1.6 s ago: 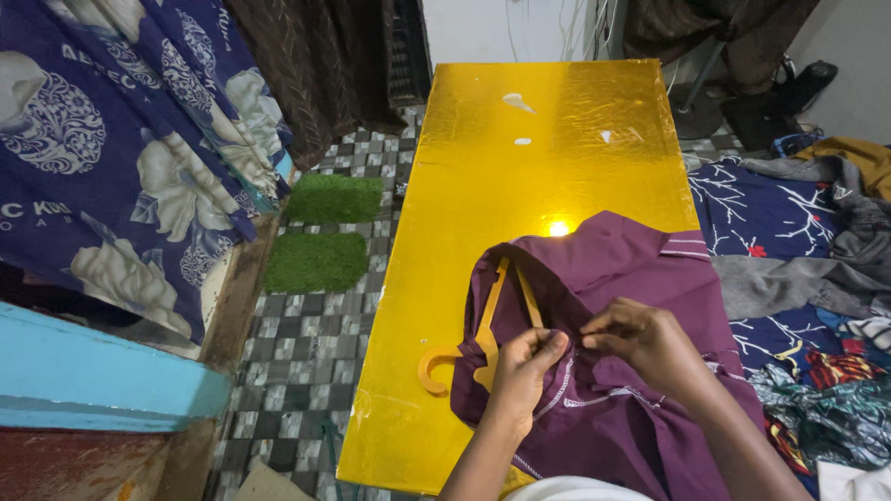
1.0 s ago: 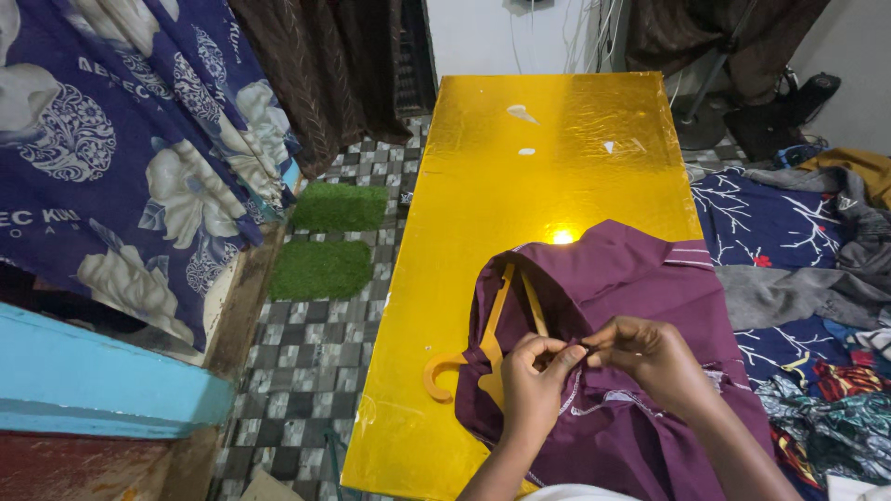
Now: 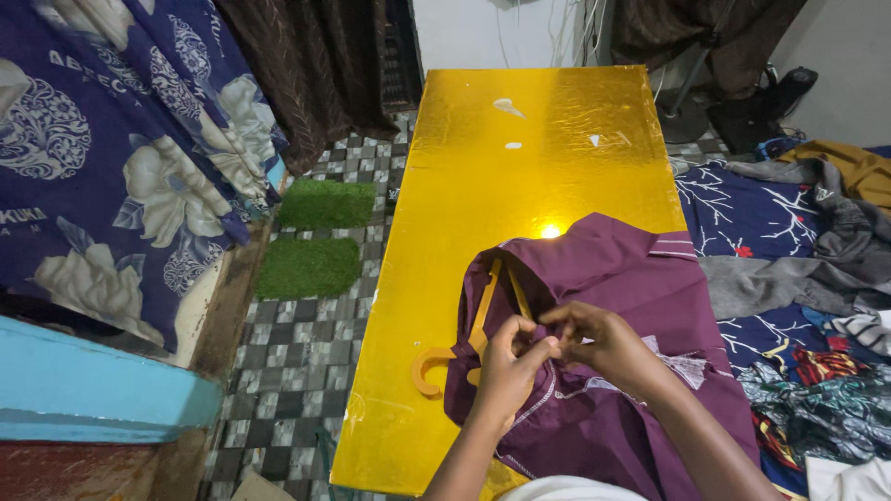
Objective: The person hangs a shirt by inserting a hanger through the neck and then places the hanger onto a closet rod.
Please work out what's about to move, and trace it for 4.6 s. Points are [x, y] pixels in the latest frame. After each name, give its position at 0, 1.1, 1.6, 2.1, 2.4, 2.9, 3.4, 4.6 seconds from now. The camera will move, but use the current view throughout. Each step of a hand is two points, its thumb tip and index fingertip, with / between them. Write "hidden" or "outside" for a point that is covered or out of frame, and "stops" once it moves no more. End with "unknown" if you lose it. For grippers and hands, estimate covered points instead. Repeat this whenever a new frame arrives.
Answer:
maroon shirt with white stitching: [613, 355] [623, 354] [623, 357] [616, 355] [615, 354] [613, 357] [612, 351] [632, 354]
yellow plastic hanger: [479, 340] [479, 341] [481, 341] [482, 340] [483, 340] [483, 340] [481, 347] [543, 311]
left hand: [553, 342]/[544, 338] [551, 321]/[546, 325] [556, 337]/[563, 336] [554, 341]/[558, 342] [546, 341]/[548, 343] [552, 331]/[559, 332] [451, 332]/[439, 325] [470, 275]/[481, 279]
right hand: [554, 352]/[545, 326] [556, 335]/[565, 322] [573, 345]/[571, 338] [586, 351]/[588, 352] [594, 358]/[575, 345] [574, 350]/[572, 321] [576, 373]/[553, 336] [640, 372]/[653, 341]

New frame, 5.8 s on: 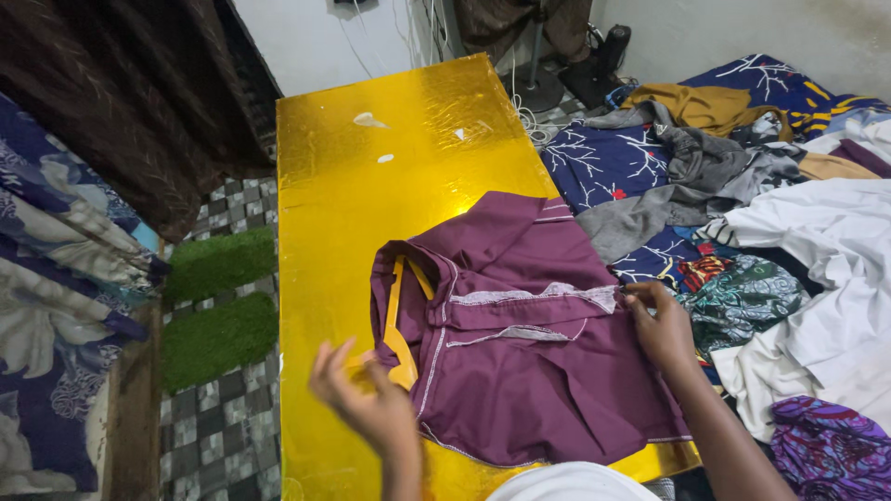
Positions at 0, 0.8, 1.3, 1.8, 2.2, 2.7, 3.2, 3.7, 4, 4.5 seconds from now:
maroon shirt with white stitching: [529, 334] [522, 334] [513, 330] [497, 328] [494, 329] [504, 330] [505, 337] [530, 332] [558, 339] [737, 377]
yellow plastic hanger: [398, 348] [388, 337] [385, 326] [386, 321] [384, 321] [391, 333] [395, 346] [422, 312] [460, 303] [685, 309]
left hand: [370, 356]/[347, 348] [435, 310]/[422, 316] [419, 326]/[405, 313] [429, 324]/[412, 320] [417, 316]/[410, 338] [366, 330]/[368, 326] [353, 371]/[333, 384] [354, 321]/[388, 335] [416, 296]/[456, 307] [621, 286]/[664, 317]
right hand: [630, 298]/[631, 289] [632, 253]/[628, 245] [608, 253]/[610, 231] [516, 233]/[509, 217] [548, 249]/[536, 245] [570, 257]/[568, 239] [579, 285]/[596, 257] [659, 284]/[662, 264] [687, 293]/[699, 263] [753, 374]/[730, 359]

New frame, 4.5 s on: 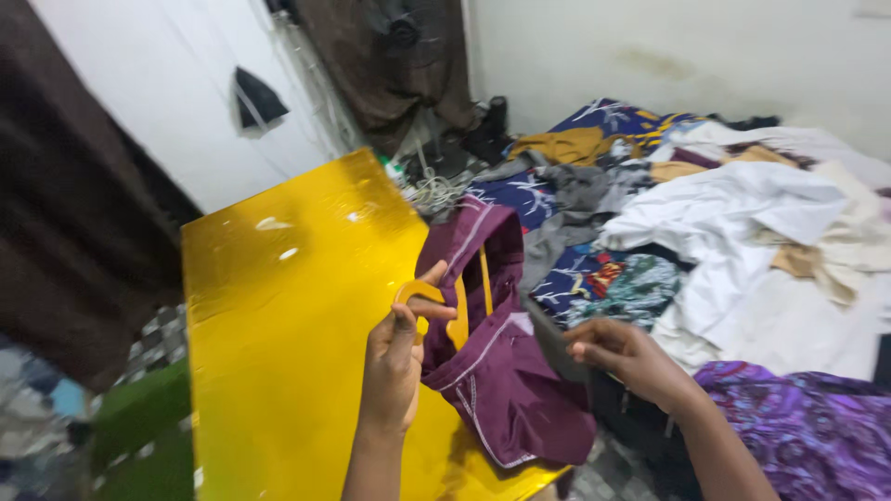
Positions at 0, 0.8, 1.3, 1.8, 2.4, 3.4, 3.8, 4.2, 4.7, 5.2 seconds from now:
maroon shirt with white stitching: [498, 348] [860, 427] outside outside outside outside outside outside outside outside
yellow plastic hanger: [457, 309] [856, 355] outside outside outside outside outside outside outside outside
left hand: [397, 305]/[449, 320] [882, 288]/[814, 337] outside/[890, 289] outside outside outside outside outside outside/[876, 323] outside
right hand: [576, 349]/[565, 343] outside outside outside outside outside outside outside outside outside

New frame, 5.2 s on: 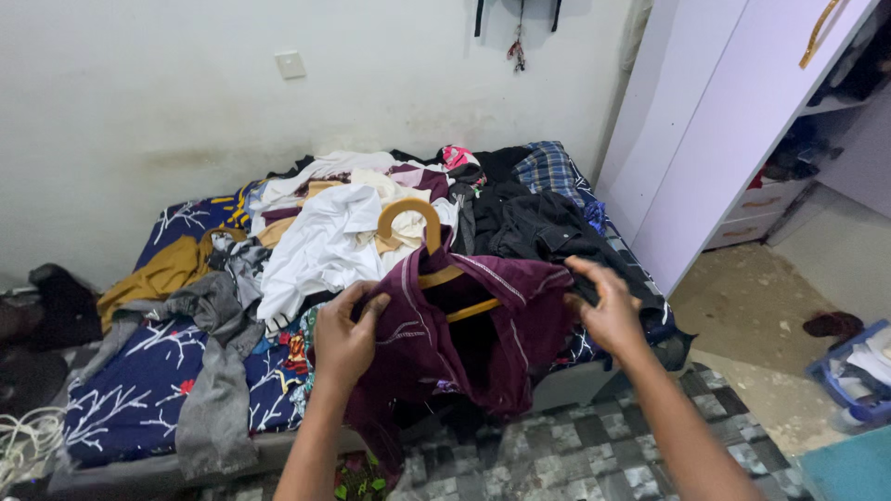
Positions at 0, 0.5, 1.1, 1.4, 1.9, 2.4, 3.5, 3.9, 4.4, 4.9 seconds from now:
maroon shirt with white stitching: [459, 341] [468, 359] [483, 375] [487, 375] [520, 397] [557, 398] [541, 385] [501, 384] [498, 395] [593, 378]
yellow plastic hanger: [441, 277] [451, 283] [483, 303] [524, 326] [534, 349] [611, 334] [557, 332] [497, 322] [516, 339] [646, 325]
left hand: [386, 297]/[382, 292] [399, 302]/[392, 304] [426, 317]/[421, 323] [460, 324]/[456, 324] [451, 328]/[448, 329] [441, 355]/[442, 345] [496, 347]/[493, 342] [441, 319]/[438, 339] [429, 320]/[430, 319] [484, 370]/[480, 350]
right hand: [569, 296]/[582, 268] [582, 331]/[583, 322] [608, 319]/[608, 320] [559, 307]/[556, 286] [561, 287]/[536, 298] [622, 243]/[592, 258] [560, 289]/[551, 270] [592, 359]/[593, 318] [604, 393]/[590, 355] [663, 396]/[678, 384]

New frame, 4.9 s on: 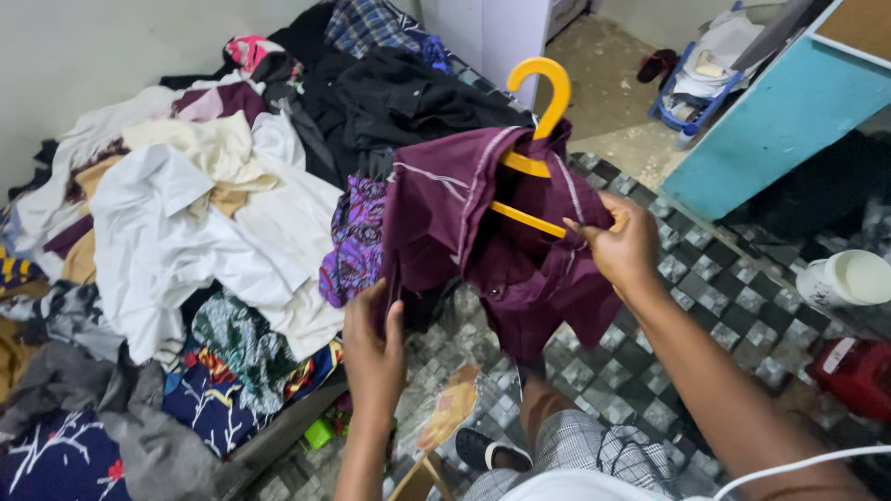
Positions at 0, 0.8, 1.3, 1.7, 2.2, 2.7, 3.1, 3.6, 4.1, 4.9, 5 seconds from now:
maroon shirt with white stitching: [501, 244] [690, 105] [736, 62] [712, 46] outside outside outside outside outside outside outside
yellow plastic hanger: [526, 164] outside outside outside outside outside outside outside outside outside outside
left hand: [396, 304]/[382, 287] [576, 146]/[572, 145] [608, 41]/[611, 46] outside outside outside outside outside outside outside outside
right hand: [566, 225]/[575, 207] [810, 76]/[836, 59] [811, 2]/outside outside outside outside outside outside outside outside outside

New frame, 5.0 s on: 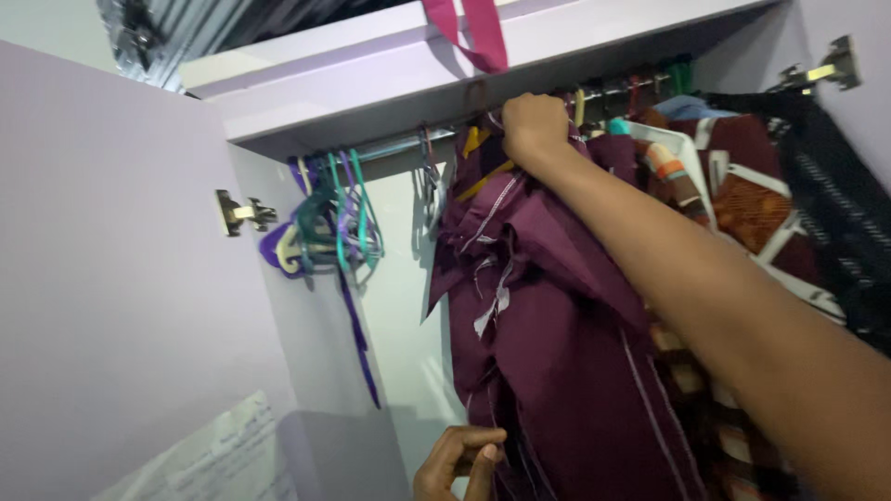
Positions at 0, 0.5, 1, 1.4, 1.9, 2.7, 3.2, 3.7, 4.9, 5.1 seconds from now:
maroon shirt with white stitching: [557, 327] [487, 337] [475, 321] [538, 298] [598, 308] [568, 320] stops
yellow plastic hanger: [476, 139] [440, 148] [445, 151] [537, 145] [572, 141] [541, 149] [541, 149] [541, 149] hidden hidden
reddish-brown plastic hanger: [430, 170] [430, 170] [430, 170] [430, 170] [430, 170] [430, 170] [443, 203] [496, 194] outside outside
left hand: [489, 440]/[495, 431] [439, 437]/[445, 430] [489, 440]/[494, 436] [529, 432]/[534, 433] [524, 451]/[532, 451] [527, 441]/[536, 439] [471, 384]/[480, 380] [456, 375]/[463, 373] outside outside
right hand: [517, 132]/[520, 128] [447, 195]/[452, 187] [476, 203]/[480, 193] [584, 159]/[572, 138] [628, 168]/[608, 133] [469, 182]/[469, 178] [465, 190]/[465, 191] [535, 193]/[541, 193] outside outside

